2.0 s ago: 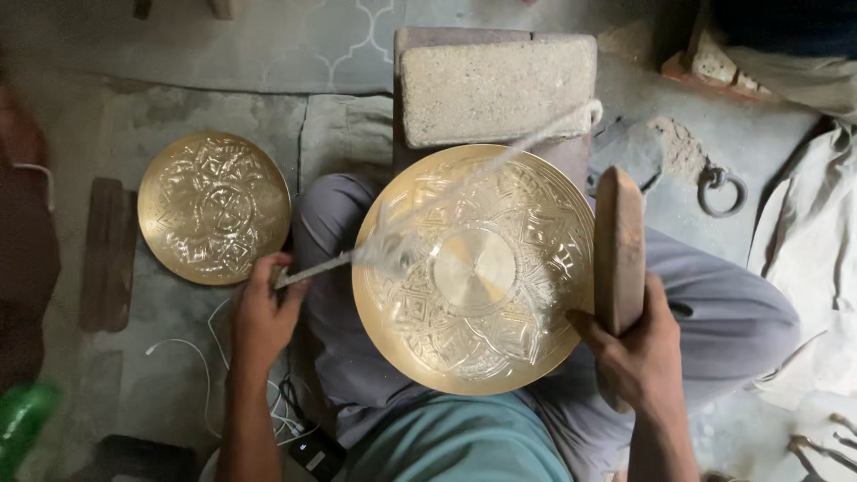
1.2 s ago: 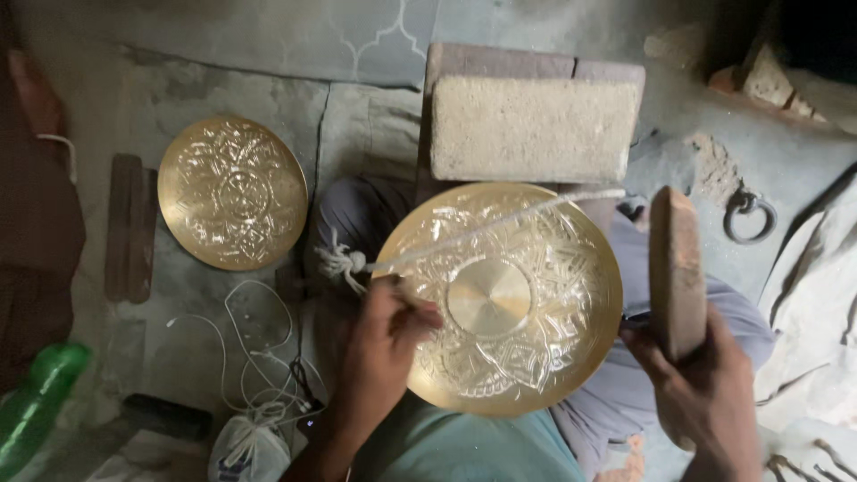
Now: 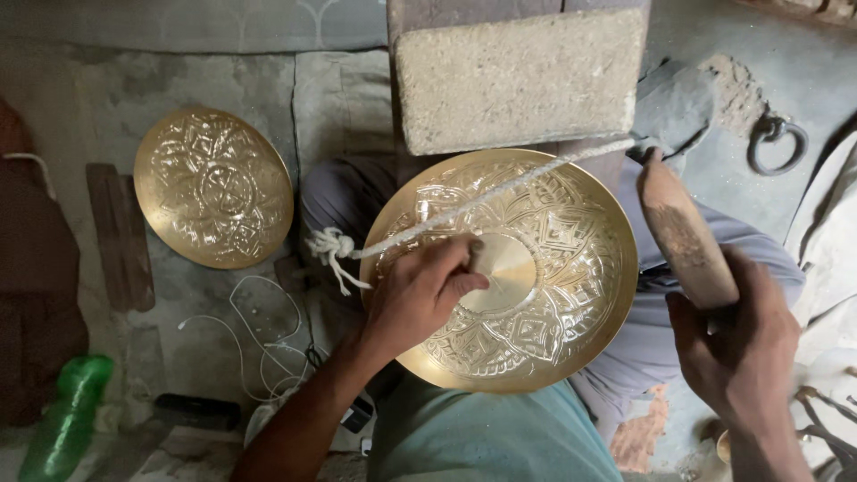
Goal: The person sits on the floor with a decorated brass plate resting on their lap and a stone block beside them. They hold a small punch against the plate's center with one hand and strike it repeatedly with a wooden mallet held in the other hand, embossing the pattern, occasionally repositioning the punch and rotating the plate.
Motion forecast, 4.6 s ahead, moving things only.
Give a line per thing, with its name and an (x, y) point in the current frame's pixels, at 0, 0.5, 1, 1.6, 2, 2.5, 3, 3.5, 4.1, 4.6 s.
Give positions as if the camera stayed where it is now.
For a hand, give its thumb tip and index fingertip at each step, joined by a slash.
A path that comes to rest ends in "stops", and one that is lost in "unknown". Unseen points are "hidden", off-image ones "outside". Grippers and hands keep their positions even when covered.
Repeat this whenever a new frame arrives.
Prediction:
large engraved brass plate: (499, 272) (499, 272) (499, 272) (499, 272) (499, 272) (499, 272) (499, 272) (499, 272) (499, 272) (520, 260)
wooden mallet stick: (702, 265) (645, 246) (644, 190) (601, 237) (554, 242) (555, 247) (546, 227) (569, 261) (697, 295) (733, 220)
small metal punch: (474, 253) (492, 261) (477, 263) (464, 279) (448, 290) (447, 303) (446, 291) (459, 305) (402, 273) (393, 320)
left hand: (486, 281)/(470, 254) (496, 288)/(484, 258) (490, 284)/(477, 257) (484, 291)/(464, 269) (470, 297)/(448, 288) (475, 300)/(450, 309) (477, 301)/(453, 308) (481, 306)/(462, 298) (432, 270)/(415, 268) (416, 332)/(389, 334)
right hand: (678, 295)/(720, 253) (669, 260)/(667, 208) (703, 239)/(682, 169) (670, 248)/(622, 194) (603, 236)/(547, 182) (602, 247)/(564, 198) (606, 256)/(566, 192) (630, 250)/(597, 204) (692, 321)/(719, 272) (662, 254)/(695, 247)

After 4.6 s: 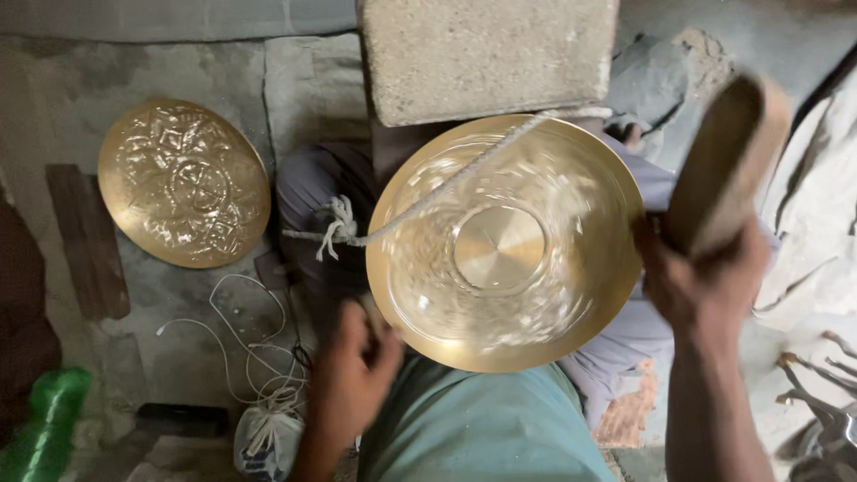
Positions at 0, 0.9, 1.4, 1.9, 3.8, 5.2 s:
wooden mallet stick: (719, 187) (709, 247) (715, 236) (689, 303) hidden hidden
small metal punch: (374, 319) (507, 243) (500, 240) (442, 217) hidden hidden
left hand: (399, 330)/(370, 333) (518, 264)/(508, 234) (520, 262)/(506, 231) (468, 238)/(457, 206) unknown
right hand: (649, 228)/(681, 219) (726, 275)/(751, 224) (695, 263)/(742, 209) (638, 314)/(656, 293) unknown

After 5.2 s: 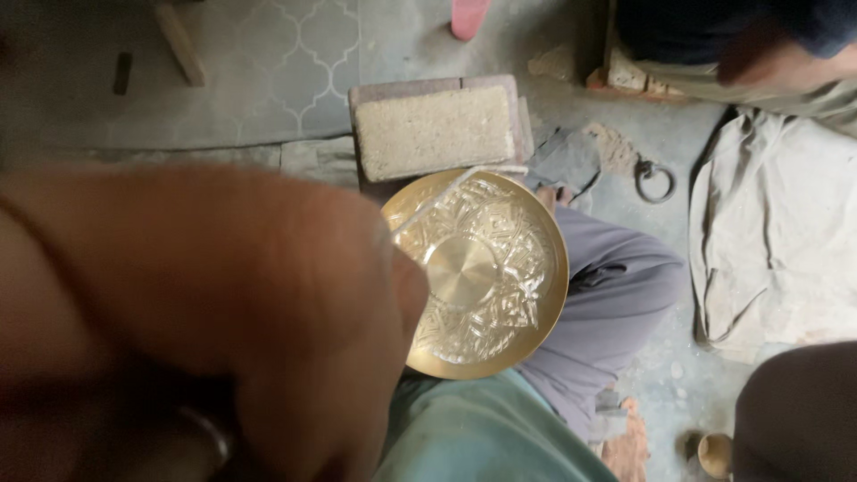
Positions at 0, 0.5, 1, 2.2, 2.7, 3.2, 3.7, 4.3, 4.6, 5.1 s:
wooden mallet stick: hidden hidden hidden (575, 225) (643, 246) (608, 316) (608, 323) (590, 329) (606, 326) (621, 307)
small metal punch: hidden hidden (403, 259) (474, 268) (508, 272) (518, 286) (520, 294) (512, 300) (512, 299) (456, 267)
left hand: (365, 360)/(273, 240) (269, 310)/(162, 196) (403, 271)/(400, 260) (488, 279)/(478, 266) (507, 289)/(506, 270) (506, 299)/(525, 280) (504, 300)/(520, 288) (498, 309)/(523, 294) (492, 309)/(519, 292) (462, 285)/(465, 270)

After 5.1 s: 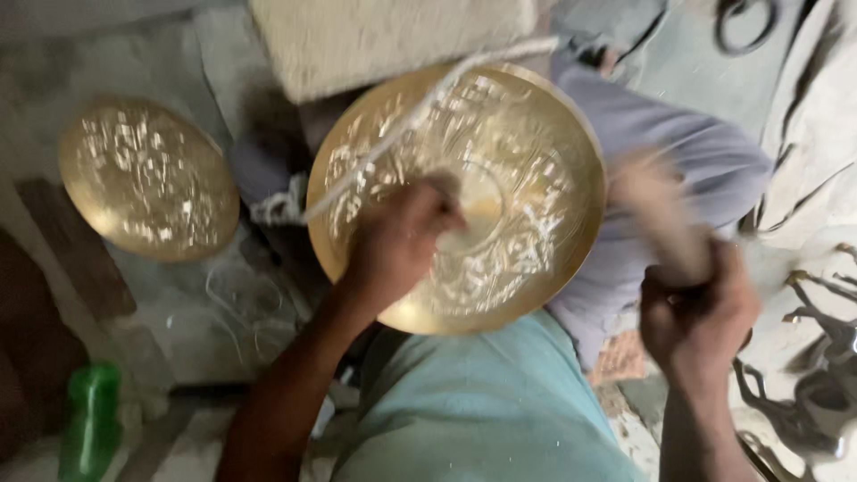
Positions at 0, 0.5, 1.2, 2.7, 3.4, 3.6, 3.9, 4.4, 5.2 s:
wooden mallet stick: (674, 234) (697, 189) (614, 126) (483, 167) (493, 189) (447, 193) (558, 215) (622, 248) (647, 74)
small metal punch: (446, 191) (441, 194) (443, 198) (416, 239) (426, 251) (428, 259) (384, 239) (299, 202) (411, 190)
left hand: (455, 215)/(458, 196) (453, 219)/(441, 177) (450, 224)/(440, 191) (449, 242)/(429, 235) (457, 245)/(437, 243) (452, 250)/(435, 239) (451, 246)/(434, 231) (325, 213)/(301, 206) (442, 217)/(428, 185)
right hand: (658, 275)/(695, 236) (652, 245)/(691, 215) (638, 171)/(632, 100) (525, 136)/(467, 104) (511, 152)/(486, 128) (515, 149)/(487, 117) (589, 189)/(573, 167) (568, 263)/(610, 249) (579, 131)/(628, 100)

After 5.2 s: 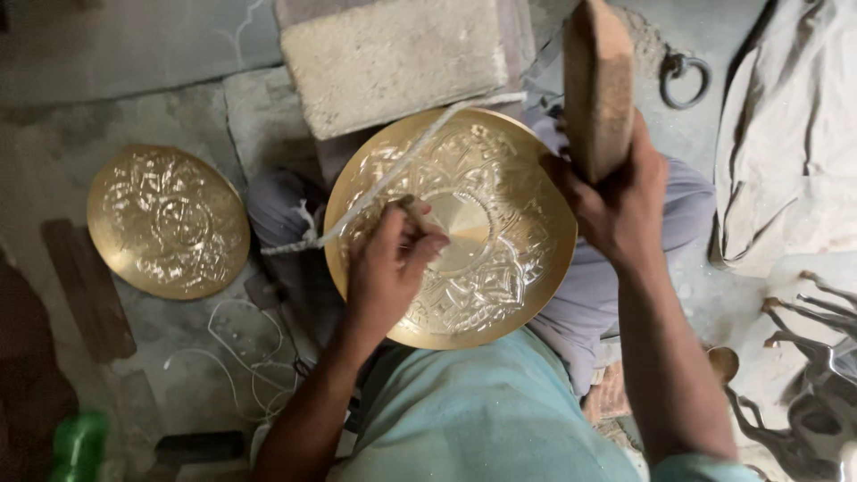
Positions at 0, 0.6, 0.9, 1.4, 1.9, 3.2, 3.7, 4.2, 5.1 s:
wooden mallet stick: (599, 114) (595, 155) (626, 185) (686, 239) (661, 284) (634, 299) (597, 287) (653, 243) (567, 188)
small metal punch: (412, 214) (467, 217) (471, 226) (519, 236) (528, 253) (513, 261) (504, 257) (400, 206) (441, 221)
left hand: (440, 237)/(427, 210) (484, 236)/(468, 217) (488, 240)/(477, 217) (516, 261)/(526, 230) (502, 258)/(530, 252) (484, 264)/(517, 259) (485, 267)/(505, 252) (424, 222)/(410, 210) (443, 242)/(440, 220)
right hand: (550, 160)/(587, 135) (619, 199)/(630, 137) (651, 187)/(629, 144) (653, 274)/(679, 232) (614, 315)/(641, 282) (601, 312)/(620, 279) (616, 314)/(626, 276) (626, 289)/(658, 246) (608, 203)/(592, 153)

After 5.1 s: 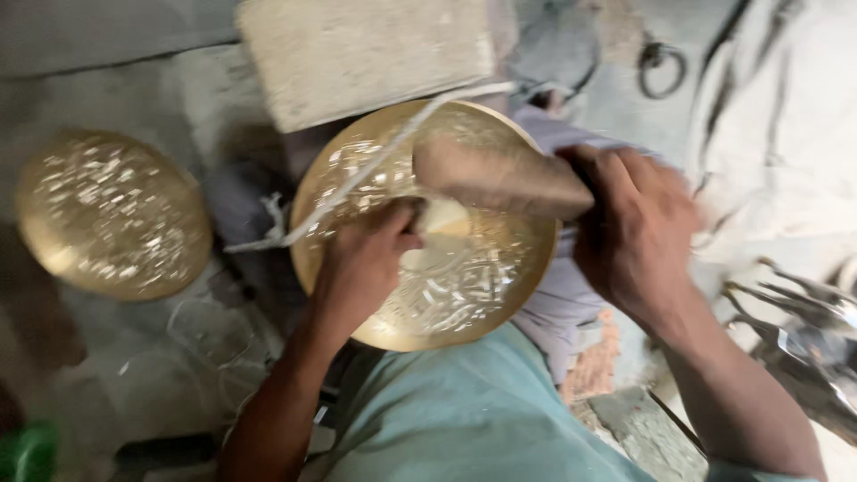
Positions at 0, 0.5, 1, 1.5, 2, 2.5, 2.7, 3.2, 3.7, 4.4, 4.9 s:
wooden mallet stick: (542, 185) (535, 173) (487, 160) (478, 164) (469, 178) (441, 184) (486, 191) (469, 201) (547, 245) (582, 183) (578, 147)
small metal punch: (414, 214) (382, 222) (368, 239) (369, 248) (373, 251) (377, 254) (369, 253) (346, 250) (320, 247) (264, 239) (316, 243)
left hand: (416, 236)/(413, 214) (399, 235)/(385, 234) (392, 241)/(380, 242) (392, 245)/(381, 252) (395, 249)/(387, 252) (405, 252)/(395, 253) (406, 253)/(393, 251) (415, 259)/(396, 262) (353, 242)/(344, 235) (288, 264)/(279, 245) (345, 252)/(331, 228)
right hand: (582, 200)/(568, 150) (558, 176)/(522, 130) (495, 146)/(459, 126) (475, 154)/(455, 144) (477, 167)/(438, 143) (483, 153)/(450, 121) (498, 181)/(462, 149) (489, 164)/(459, 139) (578, 236)/(579, 206) (549, 210)/(588, 191) (546, 188)/(587, 157)

